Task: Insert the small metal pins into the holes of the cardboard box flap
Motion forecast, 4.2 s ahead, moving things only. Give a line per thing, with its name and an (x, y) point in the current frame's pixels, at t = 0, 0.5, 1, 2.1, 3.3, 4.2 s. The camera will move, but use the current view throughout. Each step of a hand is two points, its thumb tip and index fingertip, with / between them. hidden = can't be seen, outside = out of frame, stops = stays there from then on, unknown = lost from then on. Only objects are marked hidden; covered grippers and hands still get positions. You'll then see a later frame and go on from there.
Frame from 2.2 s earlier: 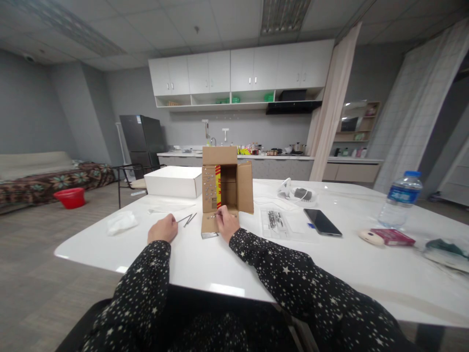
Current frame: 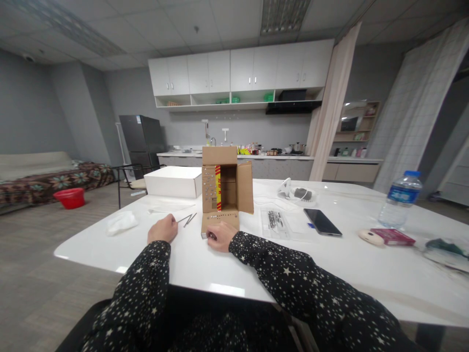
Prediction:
small metal pin: (207, 237) (207, 237) (208, 237) (207, 238) (209, 232) (217, 215)
right hand: (211, 239)/(209, 239) (212, 237)/(209, 237) (212, 238)/(209, 236) (211, 239)/(210, 237) (212, 235)/(213, 234) (220, 218)/(219, 216)

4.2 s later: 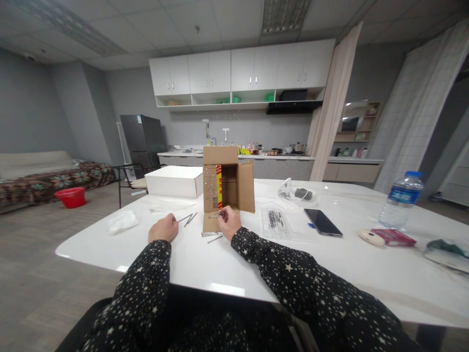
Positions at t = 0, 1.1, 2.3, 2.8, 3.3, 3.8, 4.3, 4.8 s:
small metal pin: (215, 240) (215, 240) (215, 240) (211, 239) (210, 238) (211, 234) (215, 217) (214, 221)
right hand: (221, 217)/(220, 216) (219, 215)/(217, 215) (220, 218)/(218, 217) (211, 240)/(209, 239) (211, 239)/(211, 241) (212, 235)/(211, 234) (219, 220)/(218, 218) (213, 225)/(214, 221)

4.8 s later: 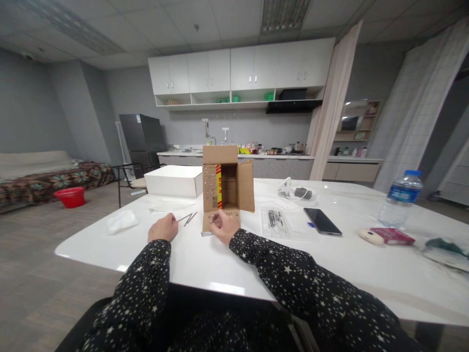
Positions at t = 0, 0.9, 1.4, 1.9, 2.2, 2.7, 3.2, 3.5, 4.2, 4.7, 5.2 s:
small metal pin: (214, 221) (215, 218) (215, 217) (216, 214) (217, 212) (217, 212) (217, 212) (217, 212) (217, 214) (217, 214) hidden

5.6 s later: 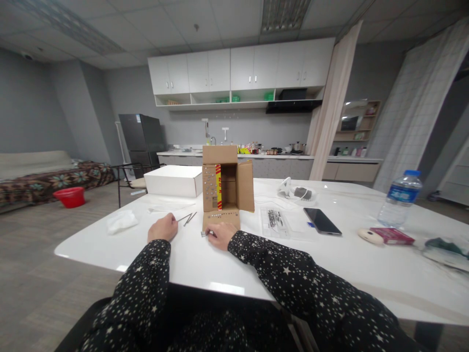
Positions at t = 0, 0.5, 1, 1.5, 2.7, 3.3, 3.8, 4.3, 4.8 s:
small metal pin: (207, 235) (208, 238) (207, 236) (206, 236) (207, 233) (208, 233) (209, 231) (209, 227) (212, 216)
right hand: (211, 236)/(208, 235) (210, 239)/(210, 237) (211, 240)/(211, 240) (212, 240)/(212, 240) (212, 234)/(212, 233) (212, 233)/(212, 231) (211, 233)/(211, 230) (210, 228)/(209, 228) (215, 219)/(212, 218)

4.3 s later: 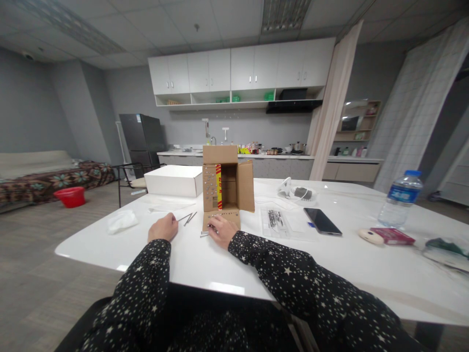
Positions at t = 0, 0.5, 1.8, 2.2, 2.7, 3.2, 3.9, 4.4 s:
small metal pin: (209, 227) (213, 216) (215, 215) hidden hidden hidden hidden hidden
right hand: (210, 228)/(209, 228) (215, 219)/(212, 217) (216, 219)/(213, 216) (219, 217)/(216, 216) (222, 215)/(220, 214) (222, 216)/(220, 213) (225, 213)/(218, 206) (224, 214)/(219, 208)

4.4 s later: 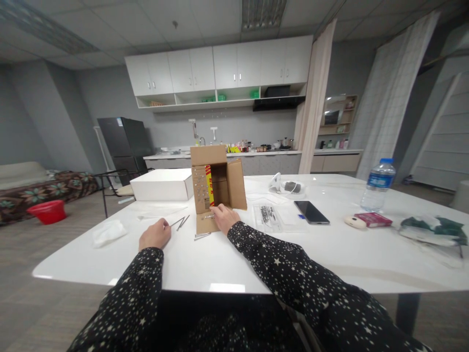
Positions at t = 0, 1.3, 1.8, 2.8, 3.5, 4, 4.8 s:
right hand: (216, 215)/(211, 210) (213, 224)/(211, 223) (203, 235)/(203, 233) (205, 240)/(202, 240) (206, 238)/(206, 237) (206, 237)/(207, 235) (211, 239)/(211, 235)

